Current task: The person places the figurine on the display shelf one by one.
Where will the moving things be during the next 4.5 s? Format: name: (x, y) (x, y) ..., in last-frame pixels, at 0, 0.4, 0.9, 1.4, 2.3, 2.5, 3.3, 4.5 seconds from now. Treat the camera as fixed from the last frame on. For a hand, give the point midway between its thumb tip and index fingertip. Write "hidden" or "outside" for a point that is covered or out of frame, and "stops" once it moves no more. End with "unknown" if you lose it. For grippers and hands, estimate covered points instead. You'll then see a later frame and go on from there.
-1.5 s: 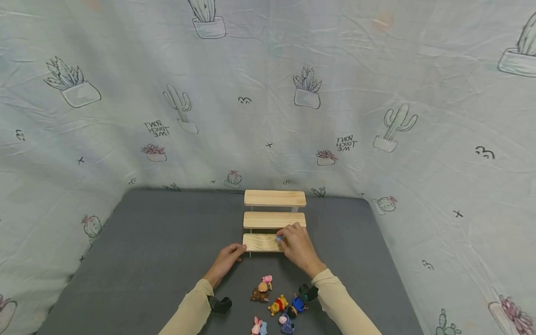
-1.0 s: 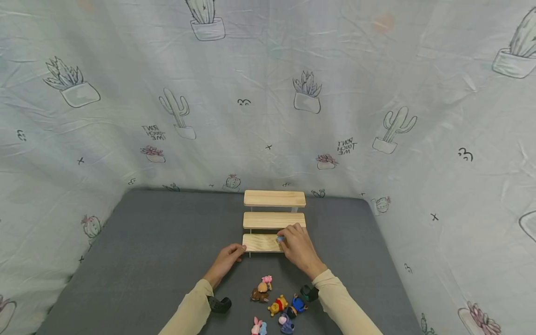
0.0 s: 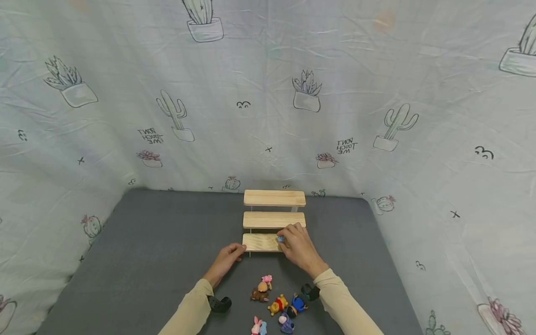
right hand: (275, 242) (276, 242) (274, 243) (275, 242) (275, 244) (275, 243) (275, 240) (265, 252)

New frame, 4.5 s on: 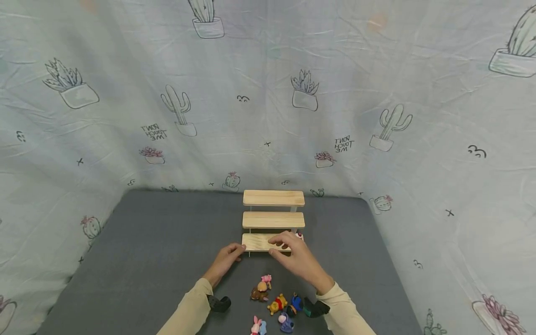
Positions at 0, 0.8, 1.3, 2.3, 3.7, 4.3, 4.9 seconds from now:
right hand: (265, 249) (261, 256) (259, 261) (259, 276) stops

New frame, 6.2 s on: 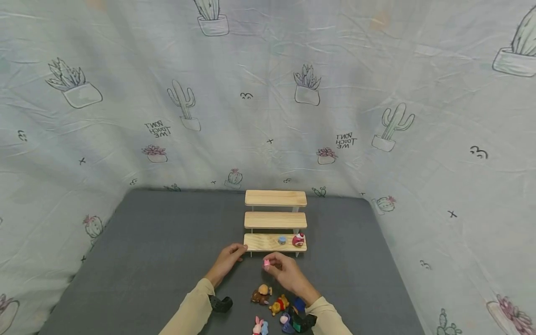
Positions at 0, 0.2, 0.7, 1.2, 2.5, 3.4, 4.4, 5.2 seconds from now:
small pink pig figurine: (266, 264) (267, 261) (266, 256) (267, 252) (267, 234) (264, 233) stops
right hand: (261, 266) (262, 263) (261, 258) (262, 254) (262, 235) stops

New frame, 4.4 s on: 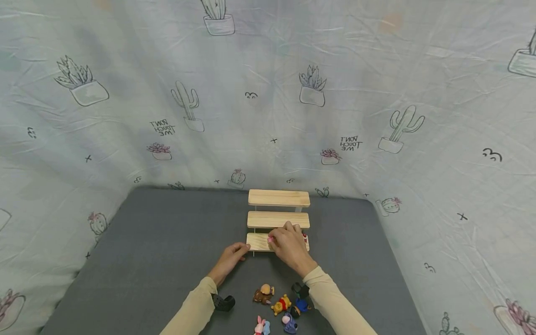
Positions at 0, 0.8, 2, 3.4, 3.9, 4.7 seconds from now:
right hand: (266, 241) (265, 239) (254, 259) (255, 295) (255, 294) (256, 289)

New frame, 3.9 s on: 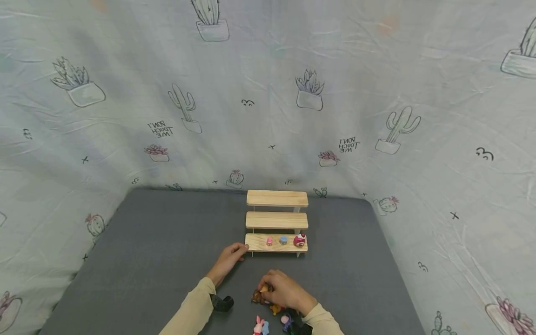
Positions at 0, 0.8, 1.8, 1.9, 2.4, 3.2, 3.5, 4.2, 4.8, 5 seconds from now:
small tan figurine: (265, 288) (266, 287) (262, 284) (262, 283) (263, 273) (262, 265) (261, 259) (263, 247) (260, 240) (259, 238)
right hand: (256, 297) (257, 293) (255, 289) (255, 288) (256, 276) (256, 264) (255, 260) (258, 249) (255, 240) (255, 238)

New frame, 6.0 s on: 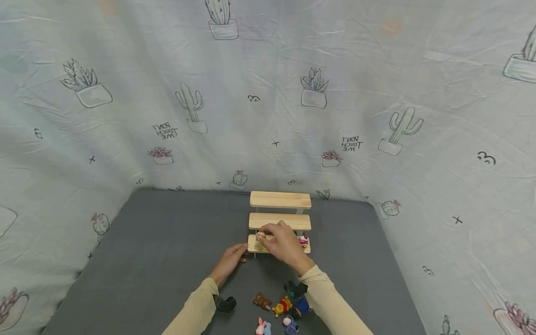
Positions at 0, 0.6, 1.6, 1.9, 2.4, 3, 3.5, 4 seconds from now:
right hand: (255, 237) (258, 240) (257, 242) (257, 240) (262, 237) (268, 248) (270, 257) (266, 275)

